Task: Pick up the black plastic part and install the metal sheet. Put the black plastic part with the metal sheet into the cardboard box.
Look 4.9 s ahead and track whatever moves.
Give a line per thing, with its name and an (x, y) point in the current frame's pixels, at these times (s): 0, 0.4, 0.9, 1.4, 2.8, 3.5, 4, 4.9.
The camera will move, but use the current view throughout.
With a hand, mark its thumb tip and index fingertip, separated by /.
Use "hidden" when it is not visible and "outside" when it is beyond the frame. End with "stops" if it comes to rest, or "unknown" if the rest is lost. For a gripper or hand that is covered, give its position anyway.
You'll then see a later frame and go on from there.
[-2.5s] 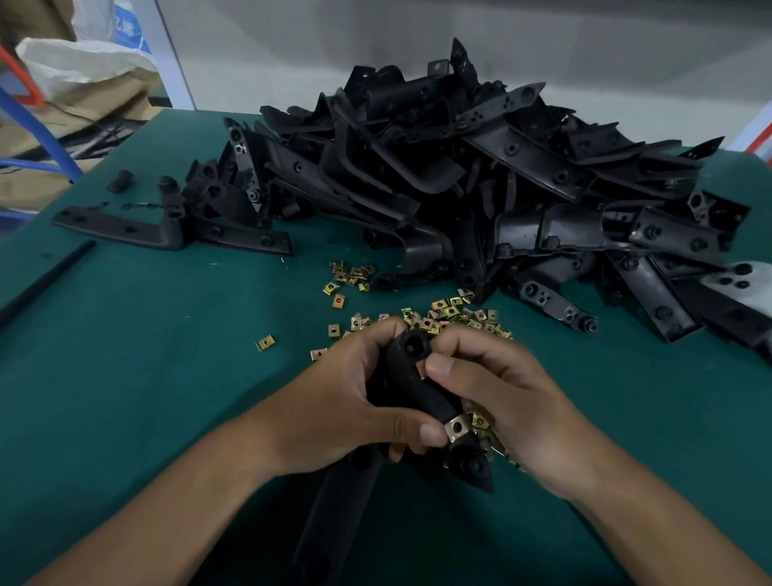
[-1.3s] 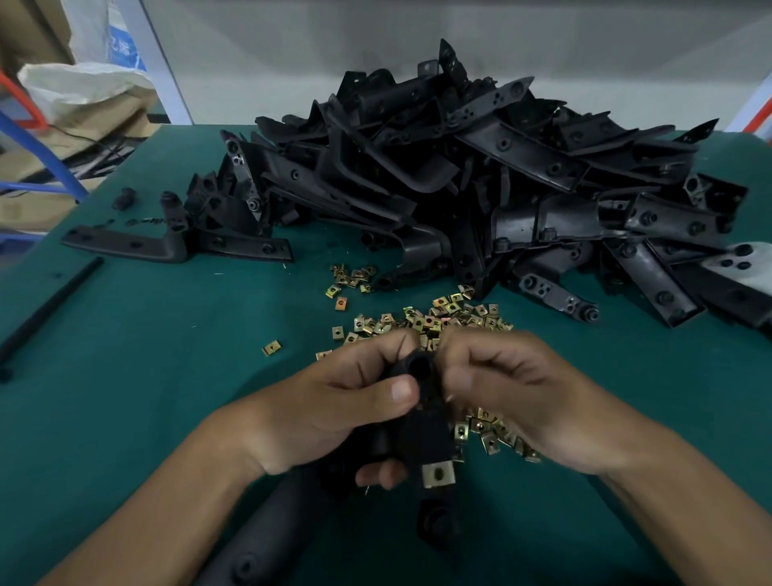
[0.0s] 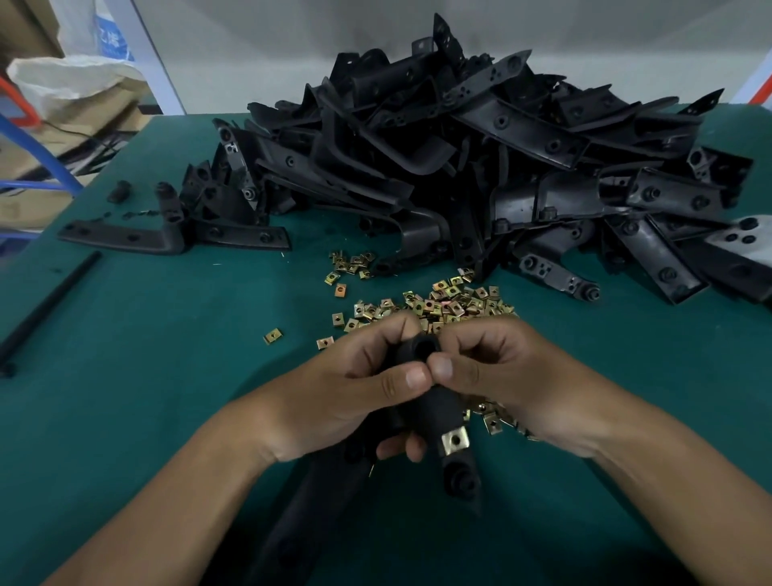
black plastic bracket: (368, 435) (372, 371) (511, 381) hidden hidden hidden hidden hidden
black plastic bracket: hidden hidden hidden hidden (720, 189) (365, 297) (396, 343) (425, 394)
brass metal clip: (455, 441) (429, 305) (519, 282) hidden hidden hidden hidden hidden
brass metal clip: hidden (379, 276) (443, 282) hidden hidden hidden hidden hidden
left hand: (438, 362)/(420, 365) (383, 291)/(396, 281) (462, 320)/(443, 279) unknown
right hand: (424, 357)/(451, 388) (435, 346)/(438, 292) (533, 287)/(569, 222) unknown

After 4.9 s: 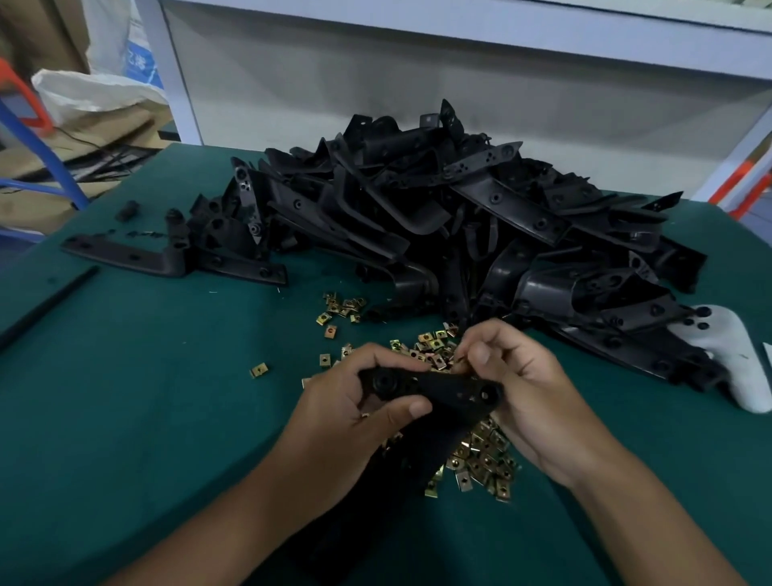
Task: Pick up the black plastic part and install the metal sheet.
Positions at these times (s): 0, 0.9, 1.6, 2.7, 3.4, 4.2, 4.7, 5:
black plastic bracket: (404, 447) (404, 474) (402, 467) (390, 417) (396, 449) (389, 475) stops
brass metal clip: (461, 361) (437, 389) (427, 384) (377, 340) (395, 377) (400, 397) stops
brass metal clip: hidden hidden hidden hidden (467, 362) (446, 387) stops
left hand: (433, 403)/(425, 369) (450, 436)/(424, 381) (445, 419)/(421, 359) (385, 356)/(381, 332) (428, 408)/(412, 363) (440, 423)/(414, 384) stops
right hand: (474, 344)/(454, 351) (443, 388)/(436, 377) (463, 343)/(421, 357) (430, 409)/(423, 382) (464, 352)/(448, 351) (450, 386)/(442, 378) (441, 378)/(439, 383) (437, 376)/(440, 373)

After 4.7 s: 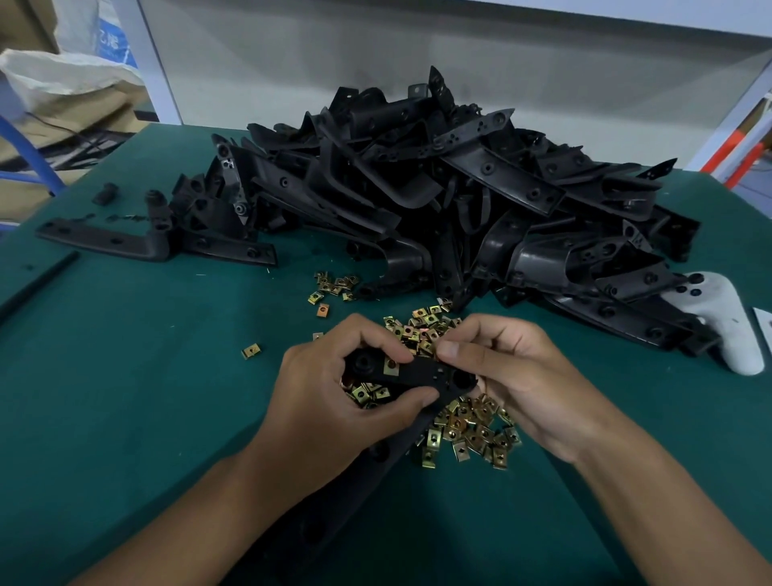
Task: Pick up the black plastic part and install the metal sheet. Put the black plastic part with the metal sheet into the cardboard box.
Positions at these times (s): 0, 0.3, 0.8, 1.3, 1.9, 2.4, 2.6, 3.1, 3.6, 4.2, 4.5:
black plastic bracket: (384, 447) (383, 449) (382, 446) (381, 446) (379, 443) (378, 432) (387, 415) outside outside hidden hidden
brass metal clip: (391, 367) (392, 369) (389, 366) (391, 366) (382, 359) (377, 354) (385, 335) outside hidden hidden hidden
brass metal clip: (438, 355) (440, 355) (442, 351) (440, 353) (437, 357) (428, 359) (438, 335) outside hidden hidden hidden
left hand: (434, 386)/(405, 351) (434, 389)/(407, 353) (431, 384)/(403, 349) (430, 384)/(404, 352) (423, 382)/(400, 339) (419, 370)/(399, 336) (413, 356)/(388, 307) outside outside (376, 319)/(384, 346) (295, 288)/(328, 329)
right hand: (436, 349)/(433, 354) (431, 347)/(435, 344) (446, 340)/(439, 337) (443, 341)/(435, 339) (451, 337)/(433, 340) (434, 389)/(421, 345) (436, 368)/(433, 323) outside unknown

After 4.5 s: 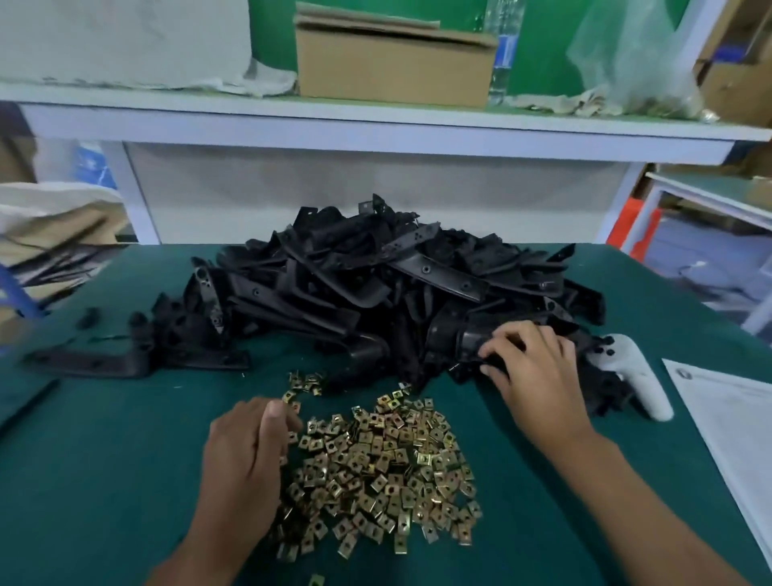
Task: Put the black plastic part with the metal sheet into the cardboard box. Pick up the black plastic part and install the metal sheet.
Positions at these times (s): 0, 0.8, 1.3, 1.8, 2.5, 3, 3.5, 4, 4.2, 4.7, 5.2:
black plastic bracket: (495, 336) (354, 491) (355, 507) (359, 507) (372, 516) (377, 520) (384, 523) stops
brass metal clip: hidden hidden hidden (413, 403) (419, 400) (401, 416) (407, 413) (394, 438) (388, 444) stops
left hand: (268, 396)/(300, 428) (321, 431)/(344, 403) (365, 460)/(348, 430) (367, 460)/(350, 431) (381, 477)/(363, 440) (382, 491)/(368, 440) (380, 486)/(375, 435) (378, 490)/(380, 440) (378, 487)/(380, 437) (377, 481)/(379, 440) (373, 477)/(373, 447)
right hand: (488, 372)/(488, 354) (378, 437)/(373, 447) (403, 485)/(390, 455) (415, 405)/(409, 403) (418, 403)/(426, 406) (402, 432)/(387, 410) (406, 423)/(396, 422) (399, 445)/(382, 424) (398, 450)/(388, 434) (398, 443)/(387, 437) (406, 429)/(384, 432)

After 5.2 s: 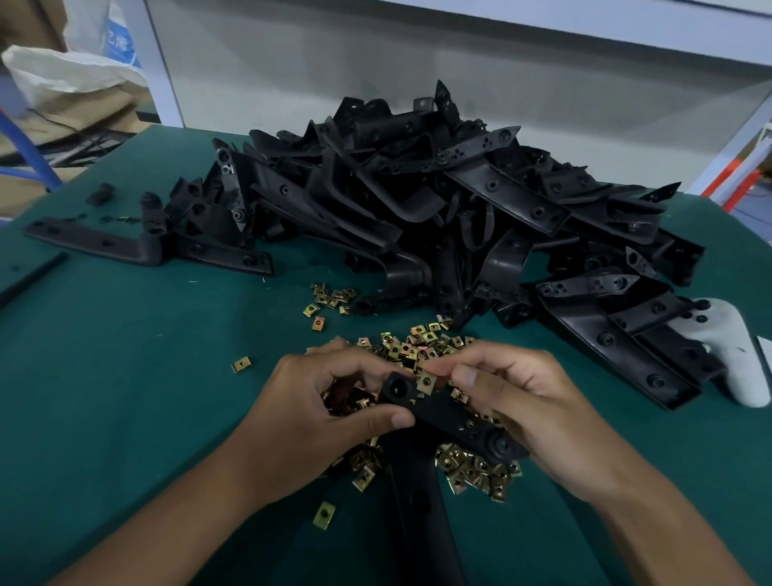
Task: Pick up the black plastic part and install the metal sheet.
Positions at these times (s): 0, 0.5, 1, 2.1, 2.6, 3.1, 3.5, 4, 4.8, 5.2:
black plastic bracket: (414, 471) (409, 451) (404, 449) (390, 458) (387, 456) (379, 449) (379, 447) (381, 450) (389, 466) (387, 467)
brass metal clip: (425, 383) (409, 374) (391, 372) (379, 375) (376, 374) (368, 366) (361, 359) (364, 364) (378, 379) (379, 378)
brass metal clip: hidden hidden (454, 353) (429, 378) (430, 379) hidden hidden hidden (431, 382) (431, 385)
left hand: (408, 416)/(408, 382) (400, 389)/(399, 359) (404, 405)/(403, 349) (413, 408)/(404, 366) (411, 405)/(403, 366) (407, 388)/(393, 356) (392, 382)/(387, 350) (401, 385)/(390, 352) (416, 408)/(404, 370) (413, 409)/(404, 369)
right hand: (455, 369)/(425, 367) (458, 352)/(418, 348) (462, 369)/(443, 323) (442, 372)/(422, 360) (440, 371)/(420, 360) (451, 363)/(430, 362) (482, 546)/(466, 473) (446, 434)/(438, 441) (444, 374)/(426, 363) (443, 380)/(424, 372)

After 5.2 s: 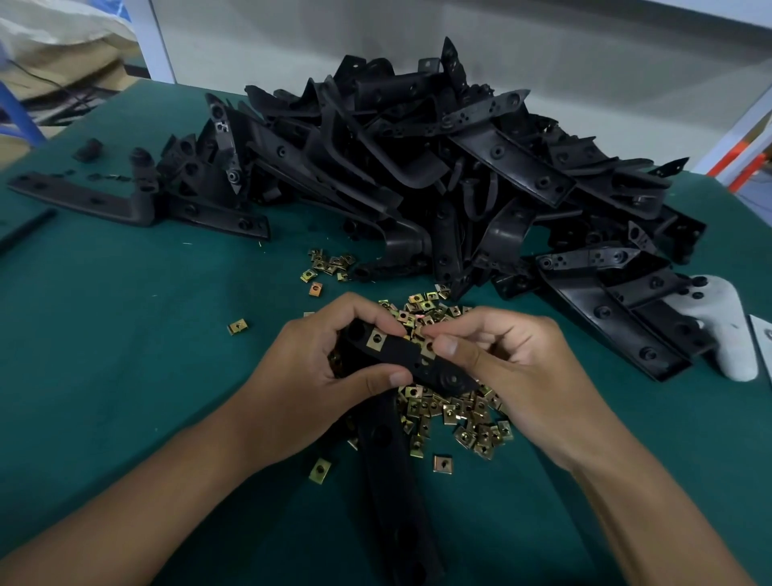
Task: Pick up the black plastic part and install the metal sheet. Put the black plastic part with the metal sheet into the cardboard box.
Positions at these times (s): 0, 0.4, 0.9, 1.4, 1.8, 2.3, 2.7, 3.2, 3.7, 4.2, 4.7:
black plastic bracket: (382, 425) (376, 410) (414, 399) outside hidden hidden hidden hidden hidden hidden hidden
black plastic bracket: (602, 312) (602, 312) (602, 312) (602, 312) (602, 312) (602, 312) (597, 300) (672, 235) (369, 334) (410, 394) (404, 421)
brass metal clip: (376, 340) (363, 325) (382, 321) outside hidden hidden hidden hidden hidden hidden hidden
brass metal clip: (428, 348) (413, 345) (436, 325) outside hidden hidden hidden hidden hidden hidden hidden
left hand: (411, 370)/(402, 331) (399, 348)/(390, 314) (395, 349)/(387, 311) outside unknown
right hand: (441, 343)/(422, 336) (421, 368)/(408, 331) (436, 345)/(435, 307) outside unknown

